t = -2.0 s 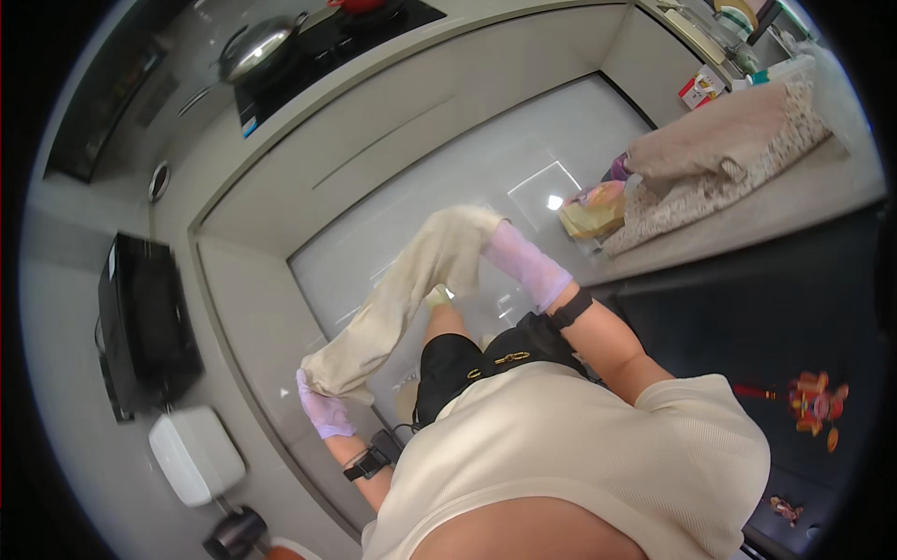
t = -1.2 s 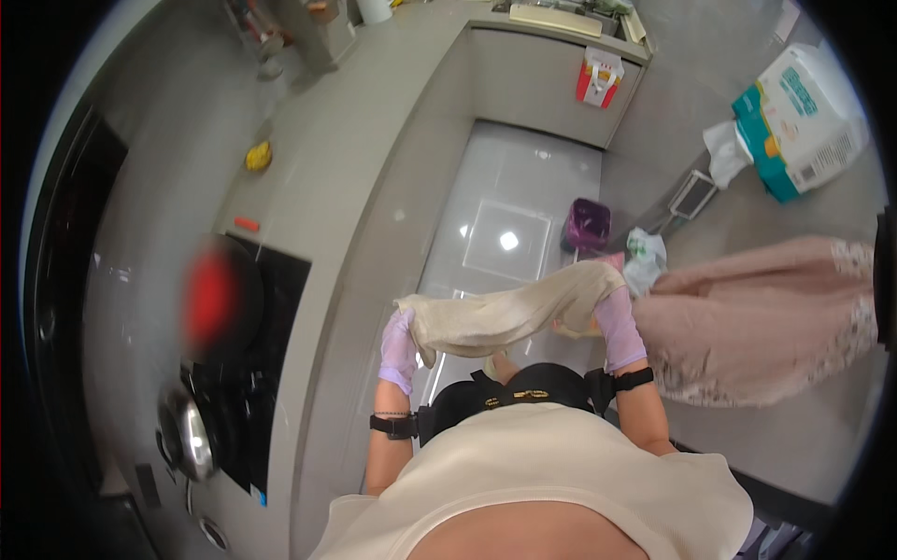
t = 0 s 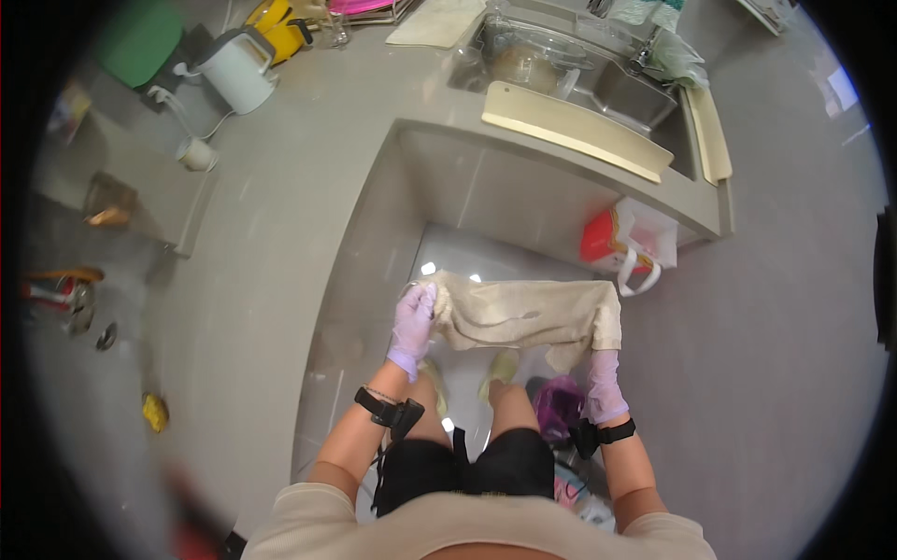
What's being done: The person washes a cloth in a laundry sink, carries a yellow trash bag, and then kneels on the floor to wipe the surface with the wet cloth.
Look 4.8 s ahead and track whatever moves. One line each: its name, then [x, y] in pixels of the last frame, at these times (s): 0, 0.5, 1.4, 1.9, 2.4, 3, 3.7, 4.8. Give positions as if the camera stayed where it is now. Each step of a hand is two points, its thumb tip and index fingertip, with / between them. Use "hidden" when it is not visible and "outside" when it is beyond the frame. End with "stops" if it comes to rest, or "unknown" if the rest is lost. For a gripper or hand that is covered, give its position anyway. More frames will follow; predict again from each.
cream cleaning cloth: [521, 314] [535, 179] [462, 172] [453, 227] [365, 212] [346, 259] [396, 262] [425, 317]
left hand: [429, 286]/[439, 289] [530, 180]/[522, 161] [443, 146]/[428, 135] [440, 222]/[431, 209] [403, 230]/[389, 226] [368, 297]/[336, 306] [412, 278]/[400, 263] [428, 344]/[425, 328]
right hand: [599, 311]/[602, 294] [533, 197]/[546, 182] [483, 176]/[491, 161] [469, 220]/[461, 213] [385, 217]/[380, 205] [347, 290]/[336, 275] [387, 313]/[385, 304] [414, 306]/[403, 297]

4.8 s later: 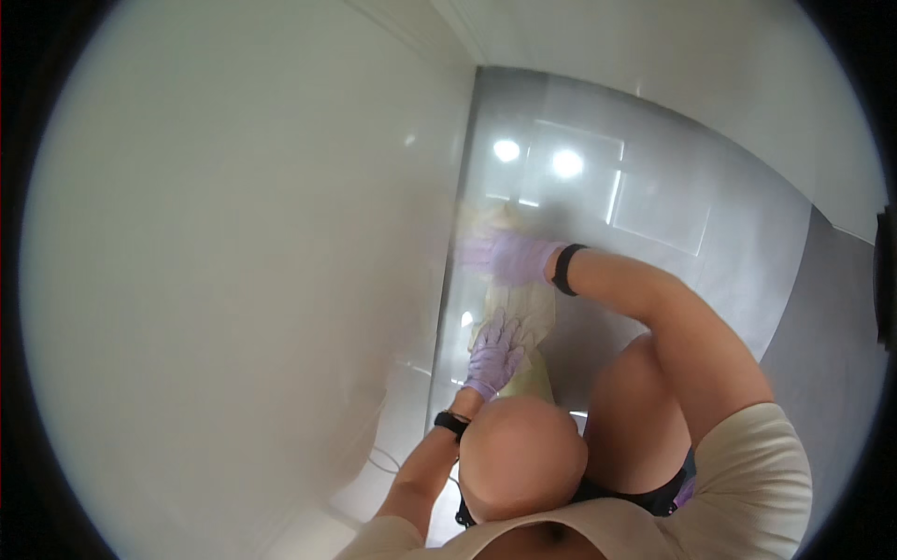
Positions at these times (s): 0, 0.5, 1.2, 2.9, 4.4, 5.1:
cream cleaning cloth: [516, 301] [484, 223] [632, 281] [481, 338] [470, 335] [461, 326]
left hand: [521, 354]/[515, 319] [509, 287]/[499, 245] [570, 341]/[610, 310] [396, 295]/[388, 309] [408, 301]/[398, 306] [406, 345]/[402, 322]
right hand: [490, 278]/[465, 260] [479, 187]/[456, 147] [689, 262]/[738, 217] [658, 535]/[616, 515] [771, 372]/[741, 362] [554, 307]/[543, 289]

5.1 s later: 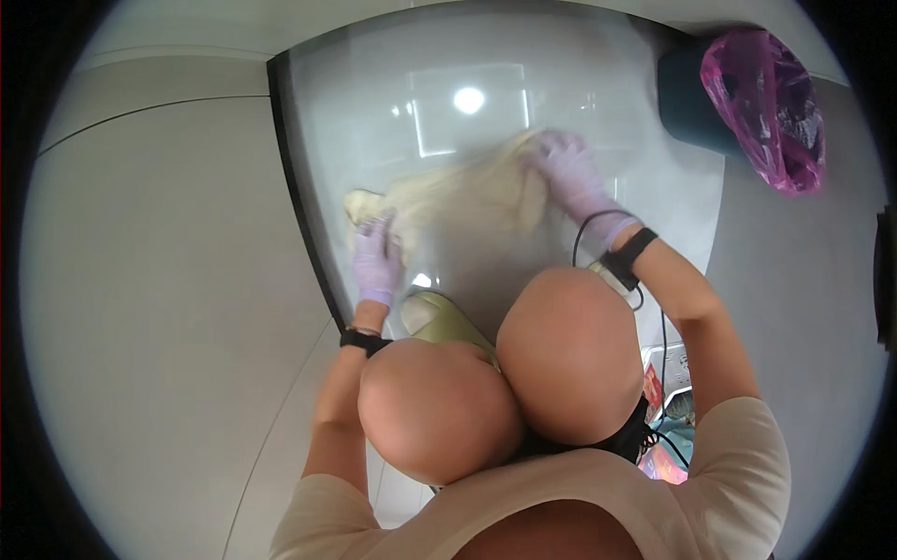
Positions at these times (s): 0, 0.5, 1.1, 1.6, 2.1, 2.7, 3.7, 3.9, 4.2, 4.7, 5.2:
cream cleaning cloth: [455, 200] [518, 194] [660, 196] [637, 208] [659, 268] stops
left hand: [397, 237]/[391, 212] [456, 284]/[464, 248] [547, 213]/[574, 201] [536, 214]/[552, 202] [501, 258]/[494, 246] [677, 543]/[677, 544] outside outside [517, 388]/[524, 358] [517, 454]/[505, 432] [537, 539]/[541, 518]
right hand: [540, 172]/[527, 156] [533, 190]/[513, 157] [666, 228]/[689, 203] [636, 255]/[666, 235] [582, 416]/[584, 415] [740, 429]/[761, 396] [685, 551]/[673, 555] [790, 446]/[775, 443] [721, 376]/[721, 353] outside outside

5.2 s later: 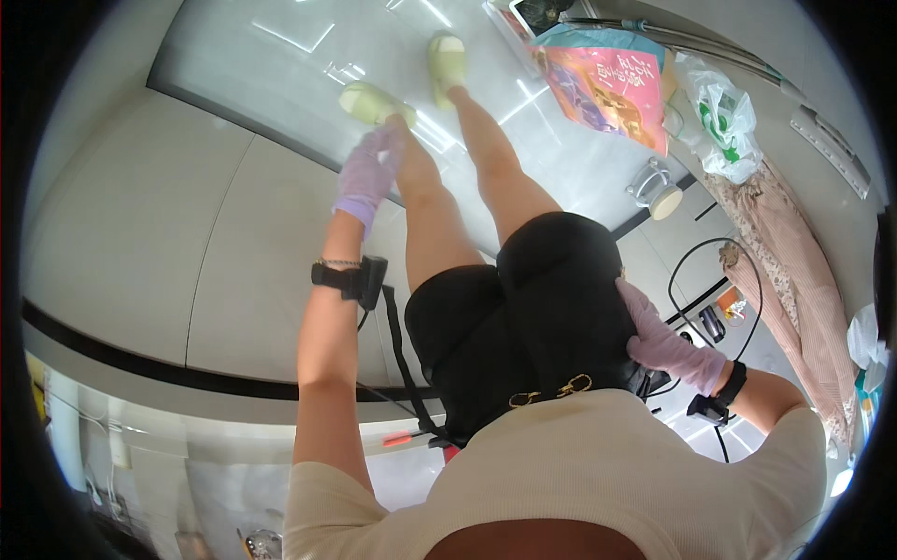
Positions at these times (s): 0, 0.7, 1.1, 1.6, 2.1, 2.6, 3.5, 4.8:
left hand: [406, 144]/[403, 130] [572, 314]/[591, 282] [575, 321]/[606, 280] [561, 295]/[592, 274] [356, 1]/outside outside outside outside
right hand: [638, 335]/[622, 287] [636, 323]/[623, 315] [632, 316]/[620, 311] [631, 281]/[629, 287] outside outside outside [352, 15]/outside

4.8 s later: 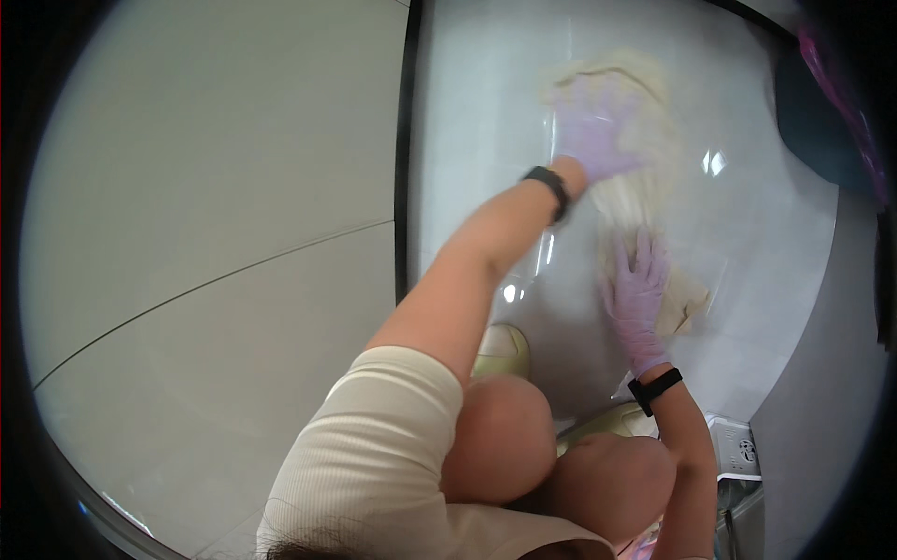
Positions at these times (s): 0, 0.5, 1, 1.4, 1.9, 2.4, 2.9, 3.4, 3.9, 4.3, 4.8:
cream cleaning cloth: [634, 196] [515, 208] [537, 250] [601, 277] [567, 261] [656, 330] [656, 351] [658, 337] [647, 349] [618, 400] [592, 429]
left hand: [643, 162]/[632, 97] [467, 182]/[412, 168] [503, 254]/[444, 245] [526, 306]/[523, 261] [516, 318]/[540, 302] [589, 334]/[608, 327] [567, 349]/[613, 332] [584, 339]/[635, 324] [551, 338]/[599, 327] [564, 392]/[590, 372] [558, 437]/[582, 416]
right hand: [605, 277]/[621, 236] [574, 260]/[549, 233] [628, 295]/[611, 281] [694, 310]/[705, 287] [624, 263]/[636, 218] [713, 351]/[750, 348] [689, 359]/[736, 362] [696, 350]/[744, 354] [687, 363]/[734, 366] [630, 429]/[668, 436] [563, 469]/[595, 469]

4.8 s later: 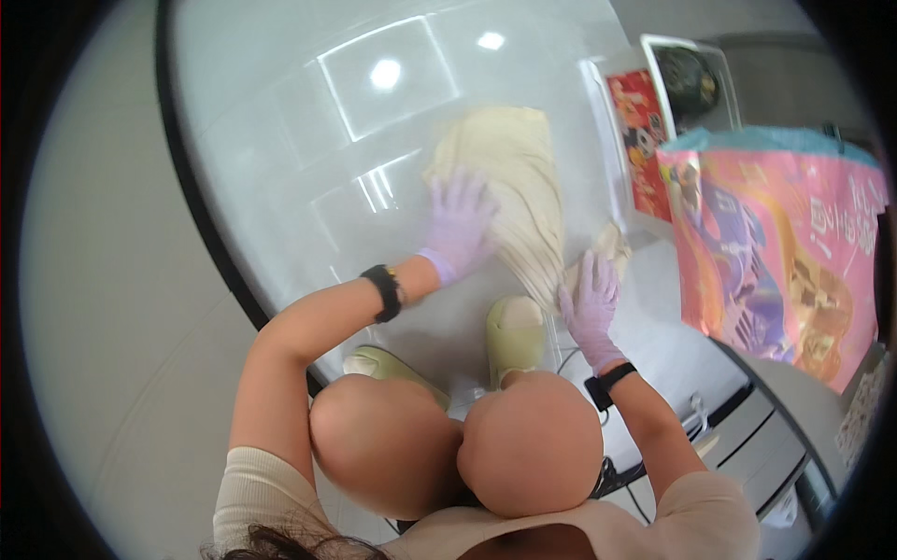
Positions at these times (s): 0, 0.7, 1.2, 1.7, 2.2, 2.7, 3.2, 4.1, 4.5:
cream cleaning cloth: [519, 203] [444, 78] [309, 103] [332, 187] [390, 249] [373, 250] [353, 203] [492, 254] [488, 249]
left hand: [500, 241]/[496, 201] [469, 70]/[464, 25] [292, 88]/[250, 79] [314, 195]/[265, 198] [357, 246]/[315, 224] [342, 278]/[300, 279] [368, 272]/[335, 251] [445, 299]/[454, 264] [442, 298]/[453, 260]
right hand: [562, 289]/[587, 257] [446, 145]/[463, 105] [344, 132]/[321, 107] [388, 203]/[356, 191] [491, 228]/[490, 192] [395, 186]/[390, 137] [341, 128]/[329, 96] [557, 246]/[615, 213] [552, 249]/[618, 205]

